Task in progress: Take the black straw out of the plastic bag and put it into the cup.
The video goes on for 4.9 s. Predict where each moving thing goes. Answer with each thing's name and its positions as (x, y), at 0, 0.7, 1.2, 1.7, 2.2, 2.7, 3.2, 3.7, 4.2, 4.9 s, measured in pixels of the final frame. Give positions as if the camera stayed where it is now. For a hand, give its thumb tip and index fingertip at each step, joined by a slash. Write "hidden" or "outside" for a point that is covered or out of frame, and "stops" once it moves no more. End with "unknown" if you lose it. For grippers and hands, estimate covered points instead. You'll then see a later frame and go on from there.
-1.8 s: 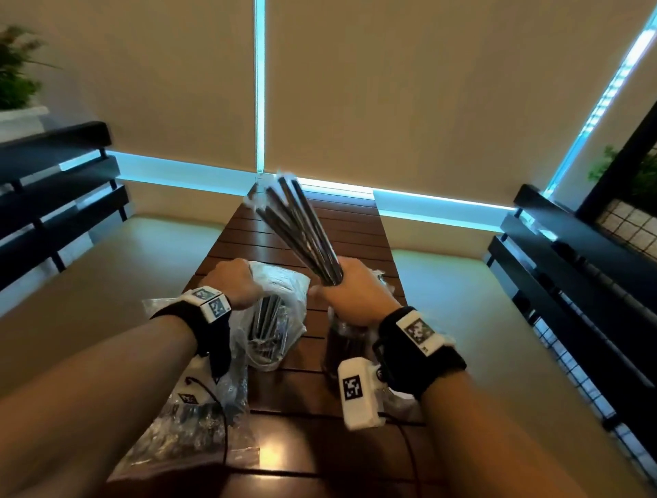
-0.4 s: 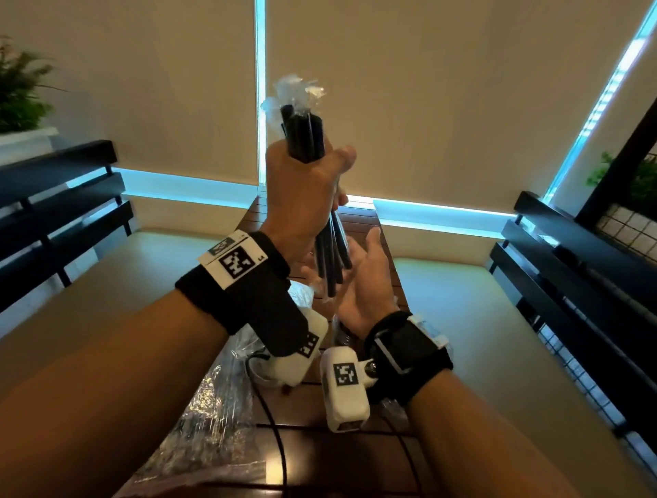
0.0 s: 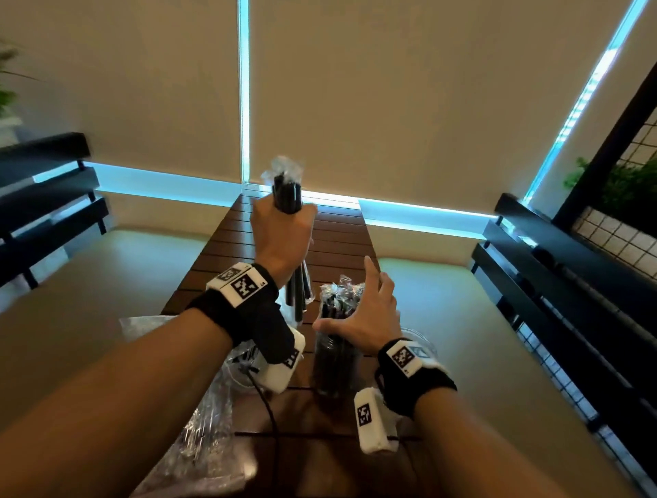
bunch of wrapped black straws: (293, 244) (295, 266) (314, 266) (309, 294) hidden hidden hidden hidden hidden hidden
small crumpled plastic bag: (246, 359) (246, 359) (246, 359) (246, 359) (246, 359) (246, 359) (253, 326) (247, 325) (237, 323) (234, 321)
left hand: (317, 208)/(307, 216) (294, 215)/(292, 223) (333, 220)/(323, 243) (335, 274)/(319, 286) (330, 274)/(335, 254) (307, 285)/(306, 253) (223, 321)/(232, 321) (218, 330)/(239, 325) (203, 327)/(226, 331) (198, 322)/(217, 325)
right hand: (310, 323)/(366, 258) (325, 309)/(347, 298) (327, 305)/(341, 295) (312, 321)/(337, 291) (316, 321)/(334, 302) (306, 304)/(347, 266) (255, 368)/(248, 361) (238, 327)/(227, 342) (226, 323)/(226, 331) (216, 338)/(213, 333)

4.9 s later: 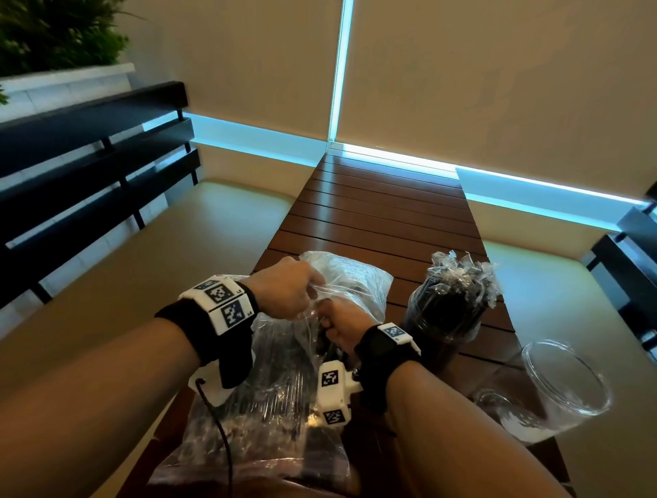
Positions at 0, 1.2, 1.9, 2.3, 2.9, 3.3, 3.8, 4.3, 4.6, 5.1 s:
bunch of wrapped black straws: hidden hidden (347, 324) (346, 322) (336, 317) (349, 318) (338, 325) (370, 353) (429, 316) (419, 208)
small crumpled plastic bag: (344, 298) (349, 298) (367, 291) (362, 289) (357, 290) (361, 284) (358, 285) (338, 299) (326, 320) (376, 291)
left hand: (303, 293)/(321, 298) (314, 307)/(335, 305) (340, 328)/(349, 297) (329, 308)/(327, 303) (333, 318)/(323, 295) (330, 294)/(314, 302) (306, 296)/(304, 304) (288, 283)/(286, 281) (296, 302)/(286, 304) (503, 161)/(472, 191)
right hand: (316, 311)/(315, 305) (324, 321)/(326, 319) (344, 313)/(339, 309) (334, 313)/(324, 306) (330, 306)/(317, 301) (332, 305)/(323, 303) (332, 298)/(321, 299) (345, 365)/(354, 372) (398, 341)/(412, 346) (395, 243)/(411, 197)

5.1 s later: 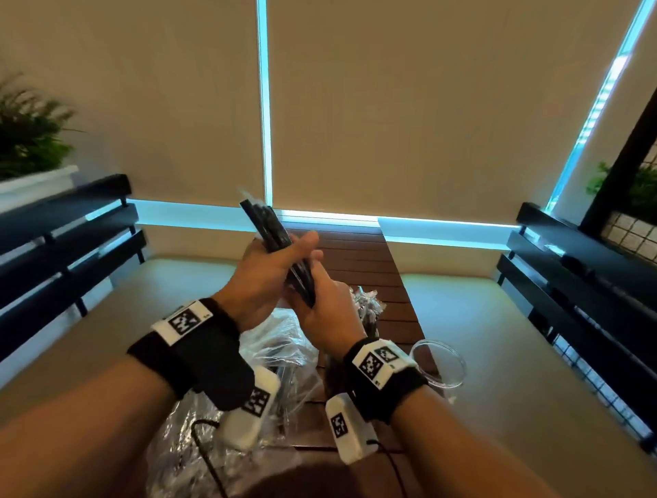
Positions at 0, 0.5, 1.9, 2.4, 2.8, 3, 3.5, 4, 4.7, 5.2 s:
bunch of wrapped black straws: (292, 265) (306, 220) (312, 283) (330, 291) (342, 292) (340, 314) hidden hidden hidden hidden
small crumpled plastic bag: (277, 354) (277, 354) (277, 354) (277, 354) (277, 354) (277, 354) (277, 354) (277, 354) (262, 352) (252, 349)
left hand: (320, 235)/(316, 251) (342, 180)/(321, 199) (332, 264)/(322, 272) (354, 282)/(342, 293) (369, 291)/(345, 272) (371, 261)/(368, 232) (364, 291)/(356, 267) (366, 302)/(346, 273) (238, 361)/(260, 356) (234, 363)/(260, 362)
right hand: (286, 289)/(292, 258) (386, 254)/(339, 265) (342, 328)/(366, 306) (337, 339)/(355, 315) (341, 339)/(358, 316) (340, 338)/(354, 318) (322, 344)/(364, 303) (315, 337)/(365, 303) (272, 405)/(281, 376) (267, 364)/(266, 366)

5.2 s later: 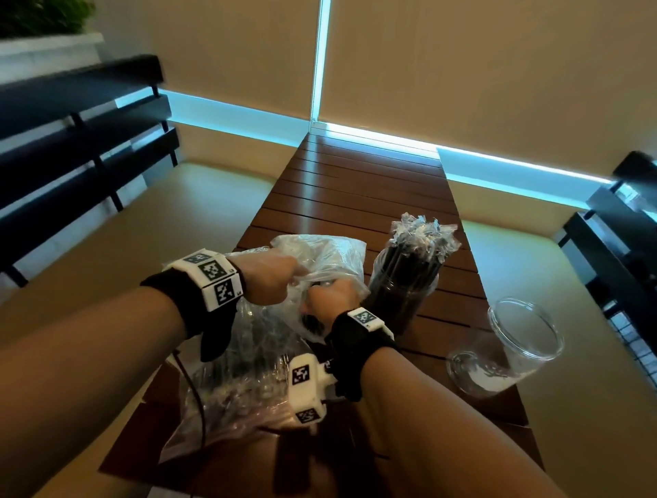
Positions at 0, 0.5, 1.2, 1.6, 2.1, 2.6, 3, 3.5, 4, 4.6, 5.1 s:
bunch of wrapped black straws: hidden hidden hidden hidden (339, 290) (366, 307) (382, 295) (351, 289) (390, 293) (331, 280) (439, 171)
left hand: (276, 285)/(304, 288) (266, 288)/(305, 273) (284, 279)/(313, 270) (281, 279)/(310, 279) (286, 261)/(298, 258) (289, 250)/(289, 248) (304, 253)/(298, 248) (294, 268)/(294, 234) (299, 250)/(301, 252) (296, 255)/(303, 251) (302, 276)/(296, 285)
right hand: (312, 292)/(311, 294) (282, 301)/(288, 298) (312, 300)/(310, 304) (291, 316)/(311, 309) (325, 304)/(329, 303) (355, 331)/(367, 340) (385, 332)/(392, 333) (339, 319)/(348, 317) (382, 325)/(400, 338) (333, 307)/(340, 304) (417, 225)/(430, 238)

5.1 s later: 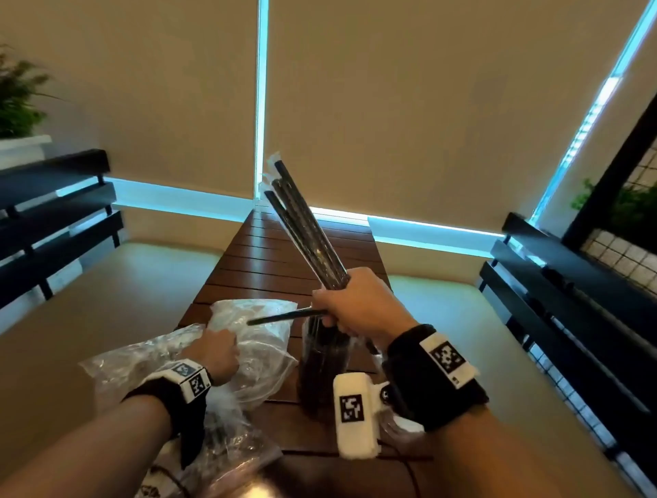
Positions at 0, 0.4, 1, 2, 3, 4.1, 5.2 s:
bunch of wrapped black straws: (323, 259) (317, 255) (293, 197) (339, 256) (303, 265) (287, 274) (317, 302)
left hand: (238, 349)/(233, 358) (278, 196)/(306, 239) (323, 187)/(302, 188) (349, 278)/(343, 269) (330, 263)/(310, 271) (314, 266)/(300, 268) (336, 289)/(324, 297)
right hand: (313, 298)/(323, 308) (302, 290)/(308, 299) (354, 264)/(316, 274) (395, 154)/(373, 139) (300, 330)/(363, 290) (320, 328)/(340, 303) (322, 332)/(332, 312)

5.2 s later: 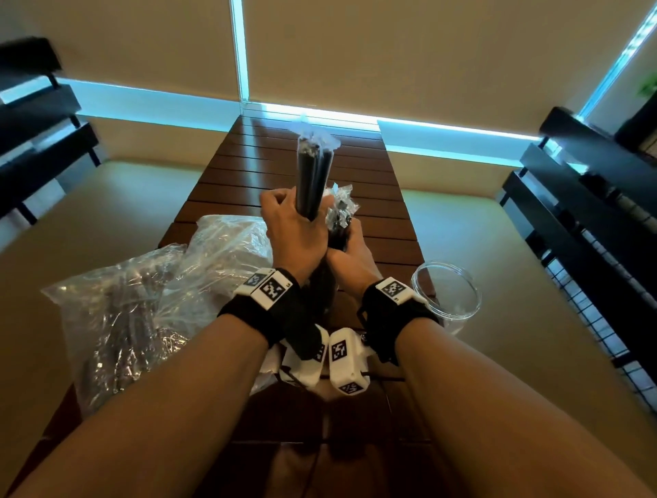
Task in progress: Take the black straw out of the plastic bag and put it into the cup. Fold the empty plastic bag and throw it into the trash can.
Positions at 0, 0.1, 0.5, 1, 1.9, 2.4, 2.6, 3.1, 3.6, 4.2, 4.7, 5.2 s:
bunch of wrapped black straws: (309, 211) (308, 208) (308, 203) (305, 240) hidden hidden hidden hidden hidden hidden hidden hidden
large zip bag of wrapped straws: (128, 329) (128, 329) (128, 329) (128, 329) (128, 329) (128, 329) (128, 329) (128, 329) (128, 329) (114, 366) outside hidden
left hand: (334, 194)/(319, 204) (338, 193)/(319, 204) (329, 201)/(315, 211) (342, 239)/(314, 210) (342, 254)/(302, 210) (338, 251)/(303, 214) (335, 252)/(307, 221) (338, 268)/(282, 189) (260, 308)/(260, 295) (132, 285)/(103, 281) (21, 200)/outside outside
right hand: (319, 249)/(331, 225) (319, 250)/(331, 224) (323, 123)/(354, 80) (295, 170)/(290, 187) (287, 191)/(305, 189) (283, 166)/(291, 193) (289, 190)/(296, 201) (313, 179)/(323, 167) (272, 241)/(276, 235) (195, 354)/(198, 345) (161, 348)/(173, 345) (180, 123)/(156, 143)

